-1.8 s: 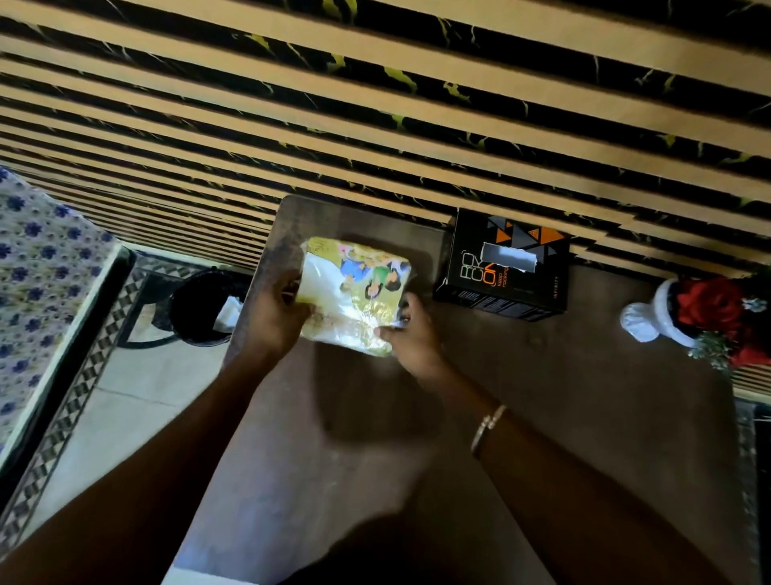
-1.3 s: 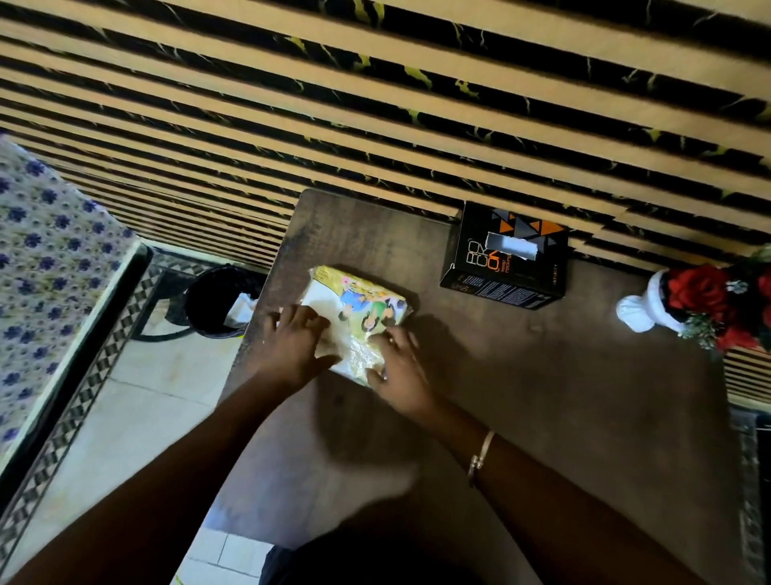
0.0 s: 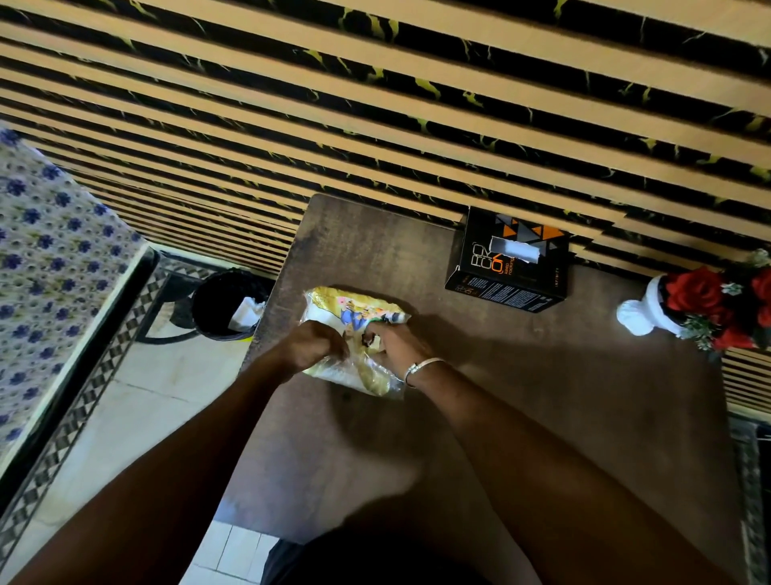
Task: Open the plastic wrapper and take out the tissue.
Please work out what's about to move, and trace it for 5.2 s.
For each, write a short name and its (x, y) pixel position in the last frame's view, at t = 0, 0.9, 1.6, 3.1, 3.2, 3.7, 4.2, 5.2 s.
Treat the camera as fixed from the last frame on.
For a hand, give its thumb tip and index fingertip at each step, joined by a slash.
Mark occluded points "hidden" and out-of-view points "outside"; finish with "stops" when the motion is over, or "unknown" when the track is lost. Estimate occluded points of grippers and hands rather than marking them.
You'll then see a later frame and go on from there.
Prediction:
clear plastic wrapper with yellow print: (354, 338) (348, 335) (344, 351) (350, 362) (353, 364) (371, 359) (381, 369) (380, 282)
stack of white tissues with orange border: (353, 340) (346, 337) (342, 367) (337, 378) (339, 380) (359, 381) (377, 390) (206, 360)
left hand: (335, 356)/(347, 358) (326, 393)/(330, 382) (311, 460)/(314, 459) (328, 379)/(321, 373) (334, 387)/(328, 375) (366, 390)/(361, 367) (373, 394)/(372, 377) (204, 378)/(192, 354)
right hand: (376, 358)/(367, 341) (358, 408)/(354, 390) (366, 385)/(377, 382) (332, 348)/(358, 324) (338, 344)/(360, 328) (374, 324)/(377, 328) (392, 322)/(398, 319) (414, 321)/(421, 313)

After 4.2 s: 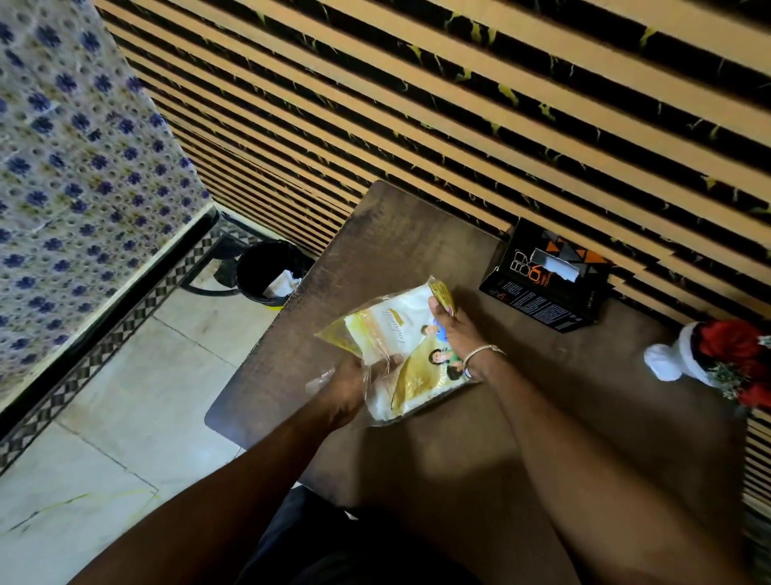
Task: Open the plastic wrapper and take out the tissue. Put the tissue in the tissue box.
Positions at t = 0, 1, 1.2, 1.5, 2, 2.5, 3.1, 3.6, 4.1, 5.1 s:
clear plastic wrapper with yellow print: (401, 350) (419, 270) (418, 255) (401, 256) (409, 262) stops
stack of white tissues with orange border: (401, 351) (260, 288) (281, 295) (354, 335) (357, 350) (359, 348) (347, 344) stops
black tissue box with orange triangles: (548, 274) (548, 274) (548, 274) (548, 274) (548, 274) (548, 274) (548, 274) (549, 275) (547, 372) (540, 394)
left hand: (395, 357)/(396, 345) (254, 303)/(247, 283) (272, 309)/(273, 291) (342, 338)/(348, 317) (341, 317)/(318, 306) (331, 337)/(316, 314) (482, 295)/(463, 266) (528, 302)/(519, 267) (493, 412)/(493, 362) (476, 411)/(491, 377)
right hand: (427, 296)/(431, 301) (445, 307)/(453, 301) (430, 278)/(447, 273) (433, 274)/(447, 270) (380, 348)/(406, 351) (358, 374)/(380, 372) (549, 313)/(596, 323) (568, 314)/(583, 302) (568, 442)/(600, 414) (487, 428)/(522, 329)

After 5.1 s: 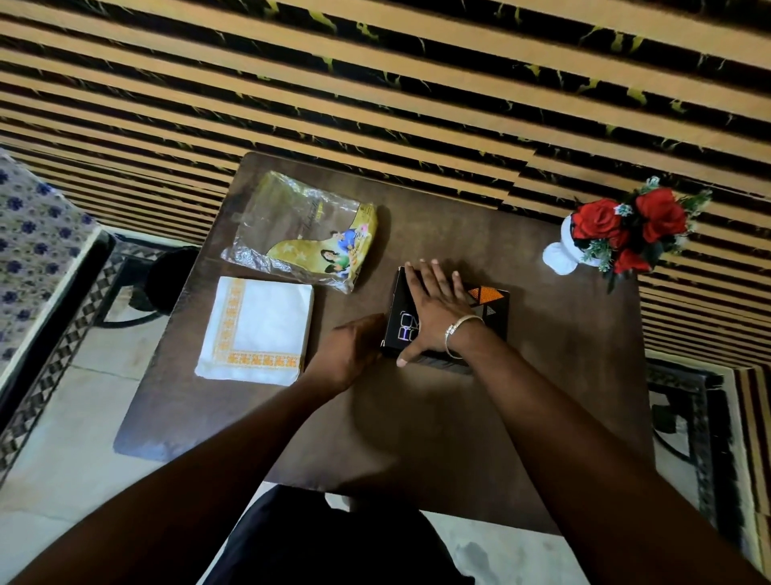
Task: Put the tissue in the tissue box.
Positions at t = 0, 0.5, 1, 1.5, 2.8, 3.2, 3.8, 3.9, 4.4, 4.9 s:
stack of white tissues with orange border: (257, 330) (257, 330) (257, 330) (257, 330) (264, 330) (262, 328) (272, 324) (270, 317) (354, 302) (353, 331)
black tissue box with orange triangles: (447, 318) (450, 323) (455, 329) (454, 331) (454, 336) (452, 336) (452, 334) (451, 334) (459, 338) (463, 343)
left hand: (382, 352)/(390, 315) (352, 341)/(353, 328) (371, 344)/(382, 330) (386, 380)/(370, 343) (252, 334)/(229, 322) (254, 322)/(247, 319) (245, 330)/(254, 313) (243, 325)/(253, 309) (338, 314)/(326, 320) (321, 310)/(333, 329)
right hand: (397, 364)/(410, 261) (408, 364)/(414, 268) (388, 338)/(391, 311) (388, 338)/(398, 273) (400, 384)/(396, 283) (397, 383)/(396, 282) (398, 376)/(399, 278) (399, 377)/(399, 278) (398, 381)/(408, 291) (404, 382)/(413, 283)

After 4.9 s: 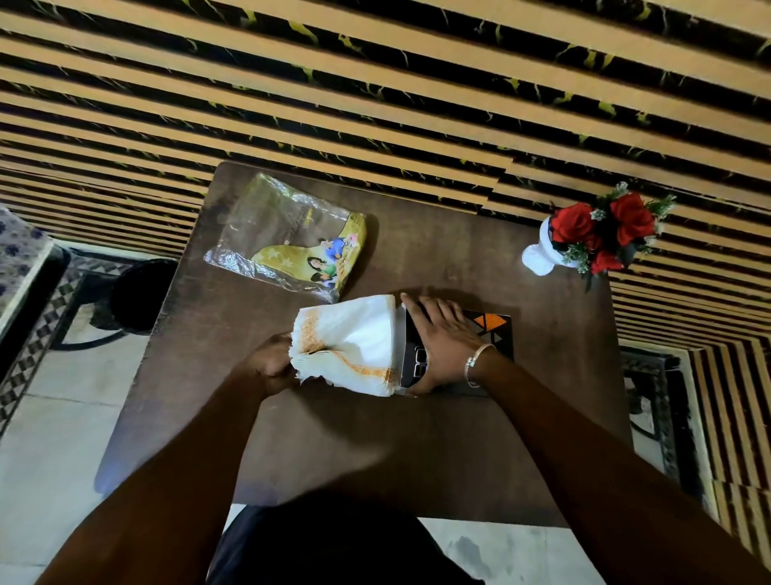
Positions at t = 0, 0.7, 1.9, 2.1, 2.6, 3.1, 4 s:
stack of white tissues with orange border: (347, 344) (350, 338) (367, 353) (375, 356) hidden hidden hidden
black tissue box with orange triangles: (457, 350) (455, 355) (446, 357) (443, 360) (438, 364) stops
left hand: (315, 325)/(328, 345) (312, 347)/(318, 328) (354, 359)/(367, 348) (374, 359)/(385, 344) (394, 358)/(393, 330) (389, 352)/(388, 346) (357, 409)/(374, 398)
right hand: (403, 394)/(405, 293) (403, 400)/(406, 295) (393, 403)/(394, 297) (391, 406)/(390, 300) (386, 413)/(381, 309) stops

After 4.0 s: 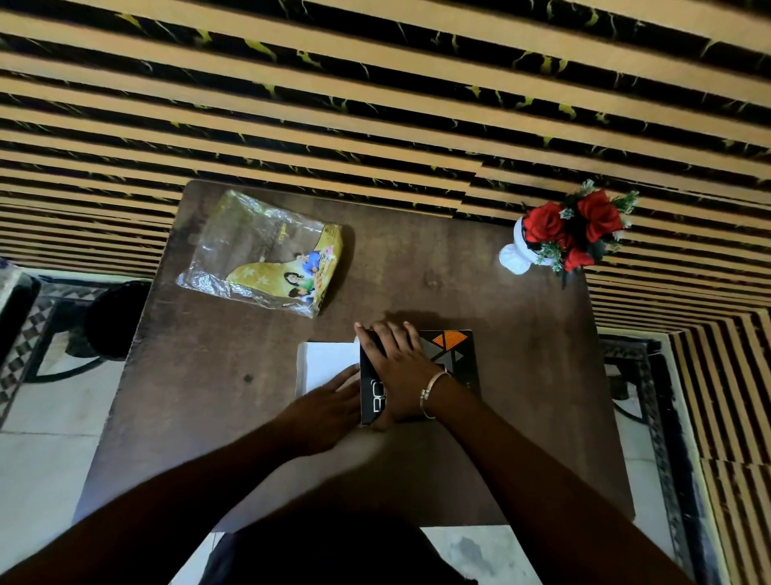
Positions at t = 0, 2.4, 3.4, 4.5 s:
left hand: (343, 424)/(359, 411) (332, 397)/(340, 358) (300, 365)/(304, 378) (311, 384)/(310, 376)
right hand: (367, 430)/(358, 324) (368, 439)/(358, 333) (361, 436)/(355, 363) (376, 435)/(355, 387)

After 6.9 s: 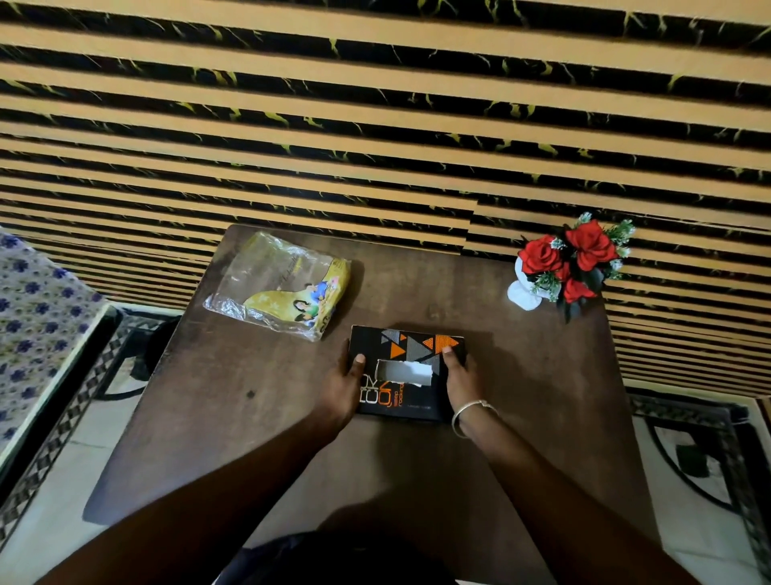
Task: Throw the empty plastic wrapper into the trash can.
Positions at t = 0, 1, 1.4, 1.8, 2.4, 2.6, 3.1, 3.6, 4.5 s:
clear plastic wrapper with yellow print: (279, 286) (279, 286) (279, 286) (279, 286) (301, 289) (303, 291) (312, 307) (320, 326) (205, 364)
black tissue box with orange triangles: (407, 373) (418, 262) (421, 262) stops
left hand: (363, 354)/(356, 335) (384, 234)/(390, 230) (385, 230)/(389, 230) (305, 243)/(277, 226) (268, 319)/(243, 305) (264, 321)/(231, 300) (292, 302)/(284, 274) (314, 321)/(312, 319) (185, 388)/(191, 374)
right hand: (443, 345)/(457, 351) (458, 238)/(455, 246) (459, 236)/(460, 245) (359, 247)/(366, 218) (320, 323)/(320, 285) (321, 326)/(317, 289) (324, 321)/(311, 305) (331, 333)/(319, 313) (223, 379)/(208, 363)

